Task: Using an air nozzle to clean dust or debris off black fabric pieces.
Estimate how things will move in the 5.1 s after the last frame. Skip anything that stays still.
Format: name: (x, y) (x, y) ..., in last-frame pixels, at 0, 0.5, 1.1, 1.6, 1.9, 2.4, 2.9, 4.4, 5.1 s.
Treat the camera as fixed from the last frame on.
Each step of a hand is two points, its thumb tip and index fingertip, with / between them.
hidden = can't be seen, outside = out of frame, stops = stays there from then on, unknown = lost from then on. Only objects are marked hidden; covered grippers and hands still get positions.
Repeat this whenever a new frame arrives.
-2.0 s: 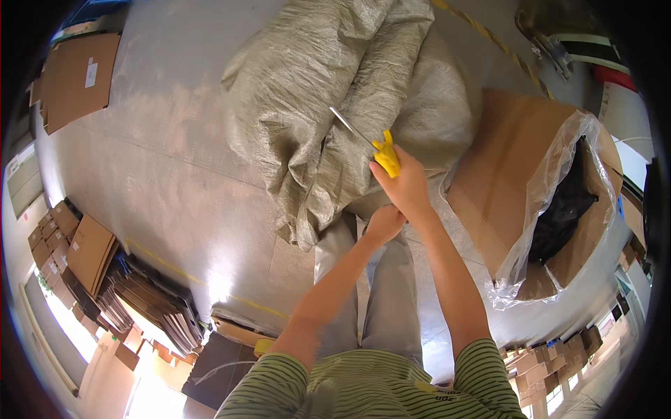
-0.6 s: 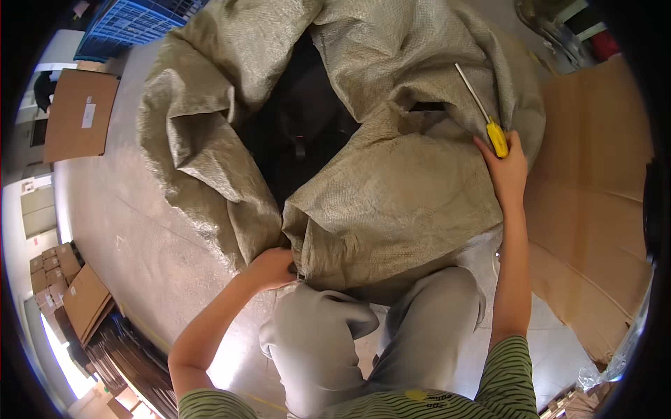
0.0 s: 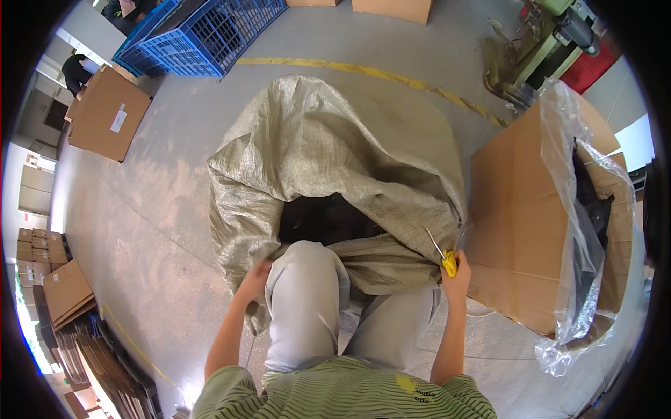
yellow air blow gun: (450, 262) (460, 249) (456, 235) (520, 246) (476, 227) (354, 243) (361, 242) (330, 240) (334, 235)
large beige woven sack: (338, 191) (334, 163) (326, 174) (286, 191) (304, 174) stops
bunch of black fabric pouches: hidden hidden hidden hidden hidden (284, 201) (275, 195) (269, 195) (261, 190)
left hand: (272, 273)/(274, 262) (317, 21)/(305, 6) (258, 209)/(237, 188) (176, 222)/(180, 222) (265, 197)/(257, 190) (299, 215)/(294, 207) (296, 216)/(289, 208) (239, 205)/(258, 208) (248, 204)/(252, 206)
right hand: (444, 262)/(454, 260) (441, 244)/(457, 245) (436, 229)/(454, 230) (517, 243)/(502, 238) (474, 232)/(460, 225) (359, 246)/(341, 249) (360, 247)/(357, 250) (325, 245)/(337, 246) (328, 243)/(337, 246)

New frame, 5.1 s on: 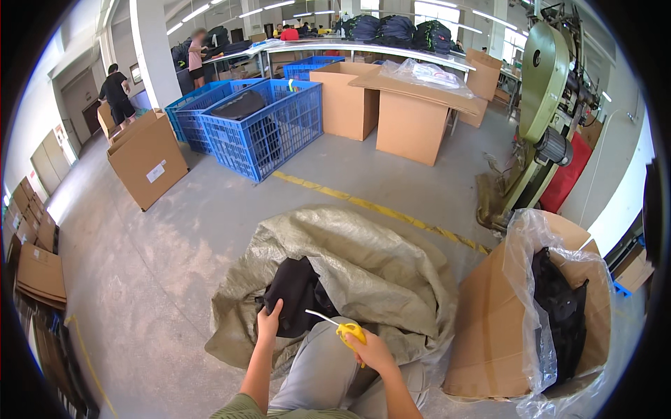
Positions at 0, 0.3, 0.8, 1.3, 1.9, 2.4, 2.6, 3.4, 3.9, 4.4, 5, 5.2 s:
yellow air blow gun: (350, 334) (344, 342) (354, 331) (369, 357) (393, 375) (392, 370) (392, 369) (374, 350) (353, 326) (377, 353) (386, 371) (360, 372)
bunch of black fabric pouches: (291, 293) (284, 301) (278, 292) (404, 226) hidden hidden hidden hidden hidden hidden hidden hidden
bunch of black fabric pouches: hidden hidden hidden hidden hidden (276, 306) (275, 303) (274, 293) (273, 287) (510, 233) hidden hidden
left hand: (280, 301)/(278, 304) (267, 304)/(278, 305) (270, 302)/(282, 307) (401, 240)/(395, 230) (312, 285)/(307, 285) (294, 315)/(264, 315) (285, 300)/(266, 314) (287, 304)/(278, 297) (267, 297)/(270, 297) (498, 226)/(502, 222) (291, 306)/(290, 309) (286, 324)/(277, 329)
right hand: (346, 338)/(349, 343) (343, 342)/(346, 345) (352, 336)/(352, 338) (370, 358)/(366, 367) (400, 373)/(380, 378) (397, 369)/(380, 375) (398, 368)/(382, 374) (381, 351)/(367, 357) (347, 333)/(349, 335) (379, 351)/(366, 358) (396, 368)/(379, 381) (369, 367)/(353, 382)

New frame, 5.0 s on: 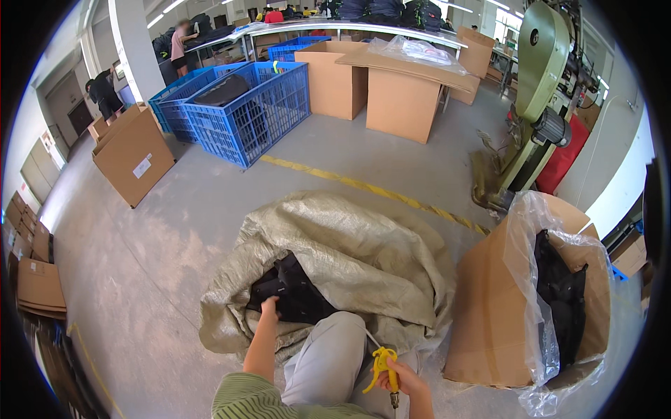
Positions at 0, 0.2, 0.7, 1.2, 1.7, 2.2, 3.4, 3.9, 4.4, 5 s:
yellow air blow gun: (384, 360) (357, 363) (334, 364) (335, 362) (355, 341) (338, 324) (334, 317) (332, 327) (328, 328) (373, 378)
bunch of black fabric pouches: hidden hidden (265, 297) (274, 298) (270, 287) (263, 278) (241, 299) (246, 310) (252, 300) (603, 227)
left hand: (282, 295)/(282, 297) (279, 313)/(271, 319) (265, 311)/(247, 301) (263, 302)/(254, 301) (262, 287)/(247, 286) (250, 271)/(246, 273) (233, 285)/(247, 277) (247, 285)/(248, 303) (249, 291)/(250, 286) (611, 192)/(599, 168)
right hand: (394, 357)/(377, 370) (366, 358)/(351, 373) (336, 360)/(325, 375) (341, 355)/(322, 365) (361, 338)/(343, 348) (338, 322)/(340, 326) (334, 314)/(329, 324) (330, 325)/(329, 332) (326, 327)/(328, 339) (373, 365)/(357, 377)

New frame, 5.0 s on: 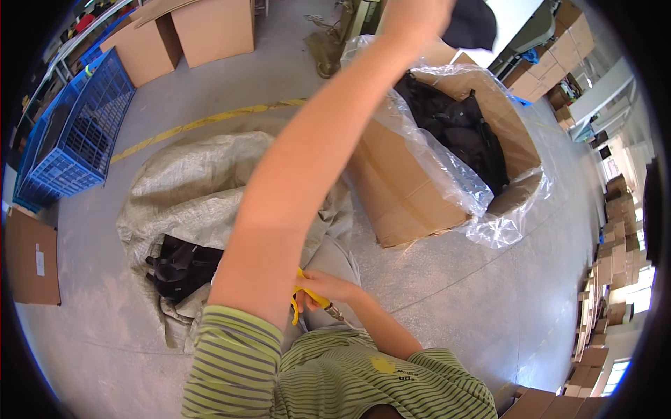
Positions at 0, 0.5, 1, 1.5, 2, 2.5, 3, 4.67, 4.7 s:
yellow air blow gun: (302, 287) (297, 277) (250, 285) (247, 280) (258, 283) (238, 266) (221, 273) (279, 269) (281, 272)
bunch of black fabric pouches: hidden hidden (174, 263) (174, 269) (177, 274) (155, 267) (164, 286) (161, 159) (220, 101)
left hand: outside (149, 235)/(155, 233) (193, 251)/(177, 268) (185, 271)/(176, 272) (184, 279)/(176, 284) (158, 282)/(159, 291) (137, 304)/(143, 293) (160, 127)/(178, 116) (179, 80)/(201, 68)
right hand: (290, 275)/(289, 295) (302, 263)/(292, 293) (249, 276)/(255, 301) (247, 270)/(251, 296) (259, 273)/(261, 300) (236, 259)/(239, 267) (217, 263)/(224, 274) (280, 258)/(273, 281) (285, 262)/(276, 285)

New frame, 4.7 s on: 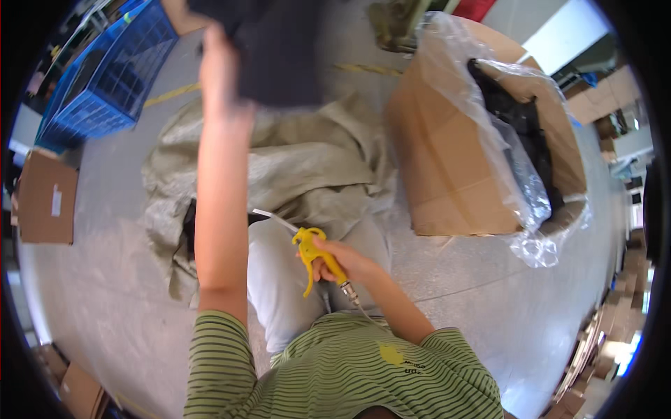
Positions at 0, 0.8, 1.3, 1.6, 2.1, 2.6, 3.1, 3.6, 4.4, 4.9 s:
yellow air blow gun: (311, 245) (286, 274) (281, 264) (278, 259) (249, 218) (238, 226) (241, 222) (252, 227) (317, 208) (347, 200)
bunch of black fabric pouches: hidden hidden hidden (216, 219) (178, 226) (168, 230) (166, 243) (179, 247) (234, 229) (245, 233)
left hand: (227, 16)/(256, 6) (222, 225)/(214, 236) (244, 206)/(240, 212) (223, 221)/(217, 221) (156, 231)/(157, 229) (146, 254)/(153, 242) (154, 248)/(153, 233) (168, 252)/(162, 240) (237, 208)/(244, 199) (237, 221)/(239, 214)
right hand: (318, 235)/(302, 258) (289, 260)/(280, 288) (285, 258)/(276, 276) (278, 249)/(269, 266) (244, 220)/(249, 222) (233, 231)/(237, 229) (234, 234)/(240, 238) (246, 218)/(250, 227) (312, 209)/(316, 215) (340, 208)/(342, 214)

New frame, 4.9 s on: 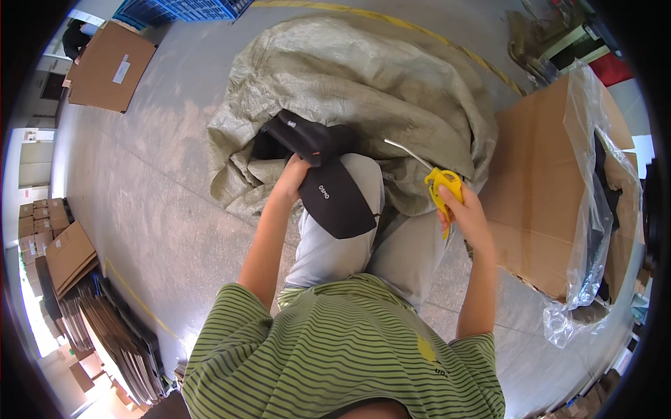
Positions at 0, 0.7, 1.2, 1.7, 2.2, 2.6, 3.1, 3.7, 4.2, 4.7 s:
yellow air blow gun: (445, 186) (430, 210) (390, 208) (393, 189) (409, 190) (417, 199) (431, 258) (389, 238) (368, 221) (368, 227)
bunch of black fabric pouches: (323, 168) (321, 169) (286, 135) (275, 164) (284, 173) (355, 35) (624, 233) hidden hidden hidden
left hand: (321, 153)/(324, 147) (321, 171)/(312, 165) (265, 138)/(279, 126) (296, 169)/(290, 171) (279, 150)/(273, 143) (343, 47)/(332, 23) (628, 234)/(640, 206) (285, 147)/(285, 151) (295, 160)/(277, 153) (298, 164)/(284, 144)
right hand: (436, 192)/(432, 196) (430, 208)/(423, 213) (387, 208)/(383, 210) (400, 181)/(393, 189) (404, 193)/(401, 200) (419, 201)/(407, 206) (433, 259)/(416, 260) (393, 235)/(372, 238) (369, 215)/(357, 223) (372, 219)/(361, 228)

